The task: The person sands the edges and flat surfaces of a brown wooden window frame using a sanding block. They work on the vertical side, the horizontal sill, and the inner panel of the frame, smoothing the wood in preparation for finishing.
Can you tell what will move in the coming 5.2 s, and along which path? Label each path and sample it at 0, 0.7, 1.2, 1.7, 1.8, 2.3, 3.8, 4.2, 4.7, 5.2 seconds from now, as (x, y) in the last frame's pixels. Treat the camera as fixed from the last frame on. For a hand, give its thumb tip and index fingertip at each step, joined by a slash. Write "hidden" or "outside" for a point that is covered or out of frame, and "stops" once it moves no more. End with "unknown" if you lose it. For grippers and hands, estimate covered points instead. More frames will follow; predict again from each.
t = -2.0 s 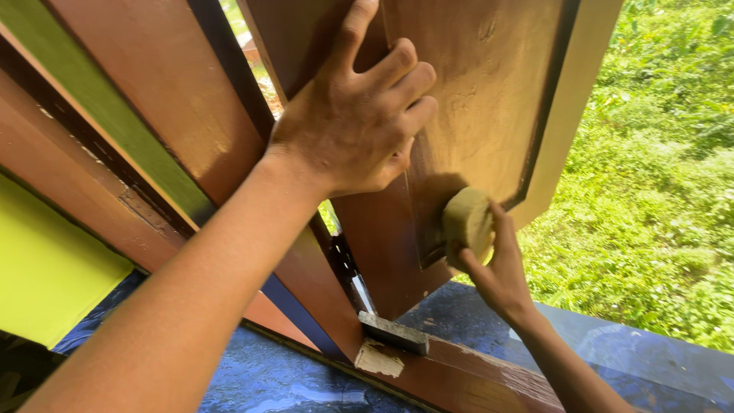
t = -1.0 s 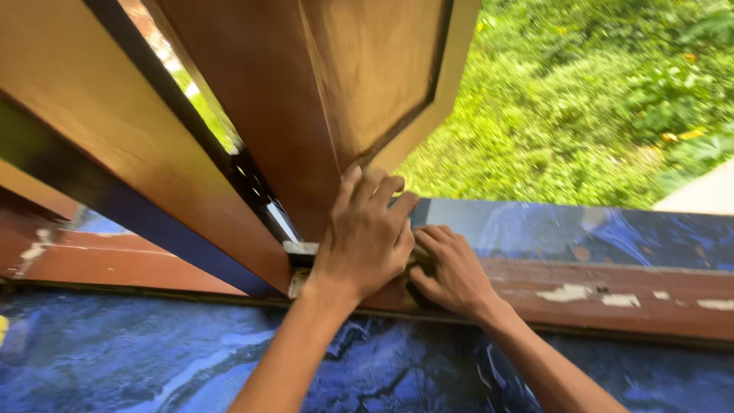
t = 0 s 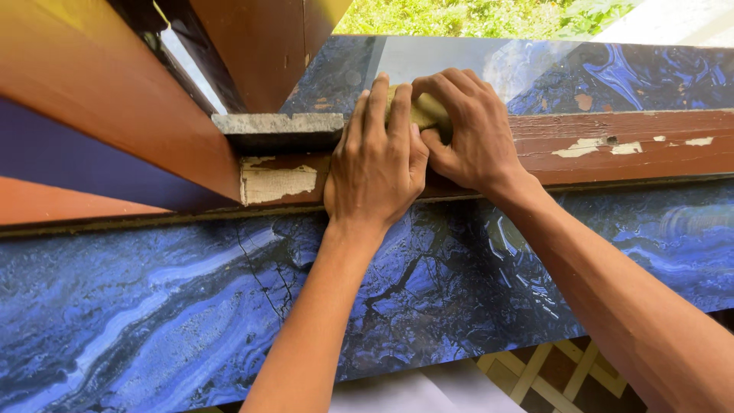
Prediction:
yellowish sanding sponge block: (415, 109) (427, 101) (449, 93) (507, 88) (510, 86) (457, 89) (495, 96) (557, 93) (514, 92) (496, 96)
left hand: (412, 128)/(402, 82) (418, 121)/(404, 71) (435, 120)/(416, 56) (422, 123)/(407, 88) (424, 122)/(409, 94) (417, 118)/(406, 92) (422, 110)/(413, 88) stops
right hand: (430, 129)/(417, 90) (432, 122)/(422, 83) (463, 118)/(458, 76) (521, 110)/(519, 69) (522, 107)/(521, 68) (474, 116)/(463, 65) (514, 116)/(496, 79) (574, 111)/(559, 75) (531, 108)/(515, 75) (517, 114)/(497, 77)

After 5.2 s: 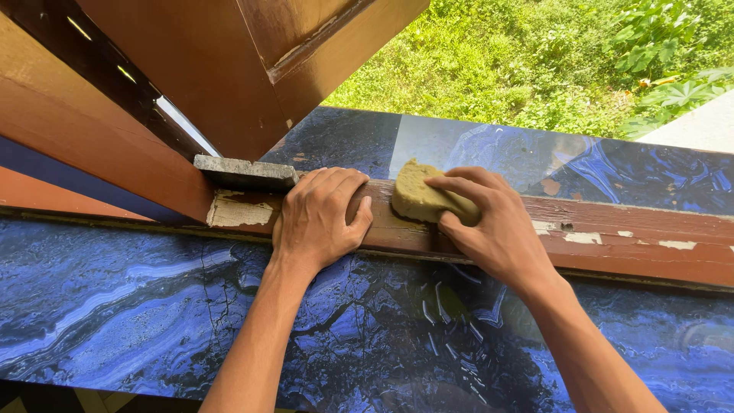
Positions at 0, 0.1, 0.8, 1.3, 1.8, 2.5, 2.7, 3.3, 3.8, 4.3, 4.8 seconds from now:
yellowish sanding sponge block: (431, 196) (453, 198) (471, 194) (438, 195) (536, 206) (401, 184) (432, 192) (509, 196) (406, 184) (454, 194) (524, 202)
right hand: (447, 216)/(435, 180) (467, 218)/(457, 182) (483, 214)/(471, 178) (451, 218)/(437, 182) (546, 226)/(535, 187) (414, 205)/(398, 172) (443, 213)/(428, 179) (520, 215)/(506, 182) (418, 206)/(405, 169) (470, 224)/(451, 178) (535, 235)/(528, 189)

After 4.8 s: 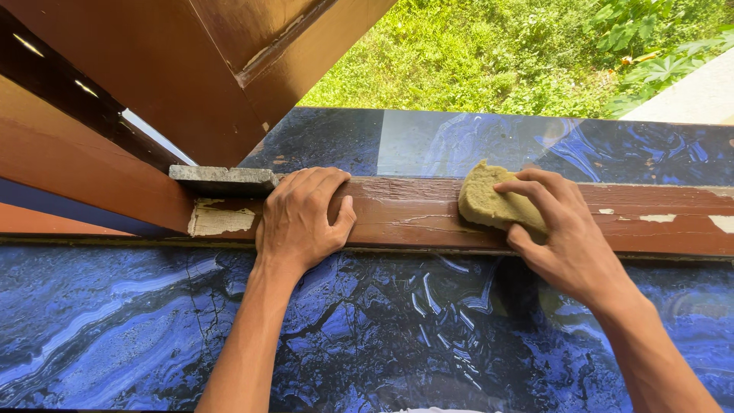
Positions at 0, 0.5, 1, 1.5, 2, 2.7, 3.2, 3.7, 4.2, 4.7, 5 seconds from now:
yellowish sanding sponge block: (500, 200) (443, 202) (440, 217) (418, 207) (391, 210) (345, 210) (338, 226) (242, 233) (288, 225) (194, 217) (210, 222)
left hand: (346, 197)/(343, 178) (342, 198)/(339, 177) (334, 191)/(334, 175) (332, 192)/(332, 169) (317, 204)/(328, 170) (305, 225)/(321, 170) (335, 259)/(320, 204) (238, 257)/(216, 212) (264, 262)/(251, 211) (171, 248)/(154, 205) (188, 254)/(178, 209)
right hand: (513, 232)/(503, 186) (439, 234)/(441, 189) (445, 247)/(436, 209) (416, 234)/(415, 196) (389, 241)/(385, 200) (344, 240)/(340, 199) (338, 251)/(331, 216) (242, 264)/(221, 220) (314, 268)/(304, 217) (214, 249)/(207, 206) (221, 256)/(226, 214)

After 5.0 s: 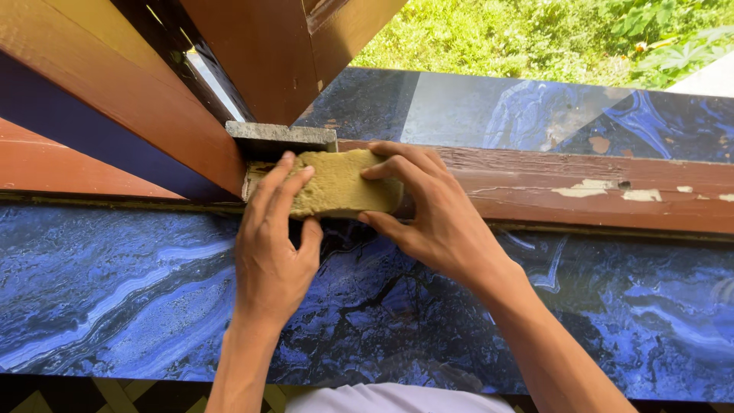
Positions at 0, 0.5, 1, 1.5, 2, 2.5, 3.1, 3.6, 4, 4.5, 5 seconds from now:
yellowish sanding sponge block: (344, 184) (367, 194) (407, 195) (443, 182) (384, 173) (520, 172) (370, 157) (437, 156) (462, 156) (408, 161) (570, 163)
left hand: (312, 219)/(308, 169) (348, 230)/(343, 180) (347, 226)/(334, 175) (349, 227)/(344, 186) (346, 229)/(337, 187) (340, 224)/(330, 182) (340, 227)/(332, 187) (343, 226)/(333, 185) stops
right hand: (363, 219)/(369, 173) (365, 231)/(364, 172) (394, 224)/(395, 173) (425, 204)/(435, 158) (372, 198)/(376, 147) (503, 187)/(514, 146) (356, 172)/(361, 135) (428, 171)/(432, 136) (443, 170)/(450, 136) (397, 176)/(400, 140) (554, 171)/(566, 139)

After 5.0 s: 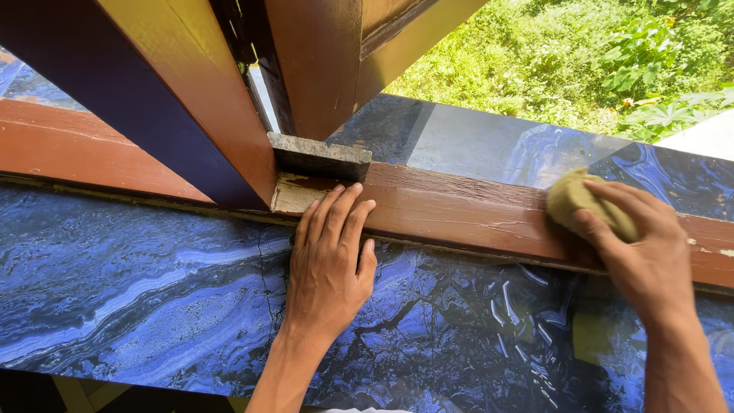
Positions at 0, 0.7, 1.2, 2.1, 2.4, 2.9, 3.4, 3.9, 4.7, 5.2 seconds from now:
yellowish sanding sponge block: (588, 208) (454, 190) (509, 199) (539, 209) (570, 220) (716, 263) (731, 299) outside (714, 288) (711, 268)
left hand: (370, 243)/(366, 202) (371, 246)/(367, 203) (371, 244)/(368, 202) (376, 241)/(376, 196) (389, 250)/(394, 213) (374, 293)/(373, 257) (414, 306)/(418, 279) (482, 312)/(484, 284) (551, 279)/(556, 256) (561, 275)/(561, 252)
right hand: (574, 214)/(585, 185) (440, 207)/(448, 171) (503, 211)/(504, 178) (525, 224)/(537, 191) (553, 237)/(564, 205) (686, 271)/(712, 244) (703, 315)/(729, 281) outside (677, 301)/(709, 265) (679, 276)/(709, 247)

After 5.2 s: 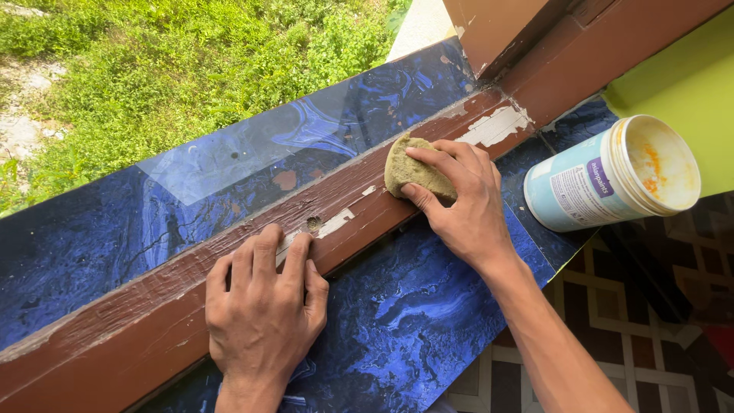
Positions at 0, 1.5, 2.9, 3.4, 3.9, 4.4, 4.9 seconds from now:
yellowish sanding sponge block: (421, 171) (414, 201) (379, 218) (456, 170) (450, 175) (361, 231) (446, 175)
left hand: (311, 262)/(300, 237) (323, 266)/(310, 238) (326, 265)/(313, 233) (327, 260)/(315, 232) (331, 261)/(316, 229) (332, 264)/(311, 241) (324, 258)/(310, 234)
right hand: (405, 192)/(411, 152) (400, 229)/(402, 184) (374, 251)/(363, 205) (455, 192)/(444, 156) (446, 195)/(440, 160) (361, 262)/(342, 222) (441, 199)/(434, 160)

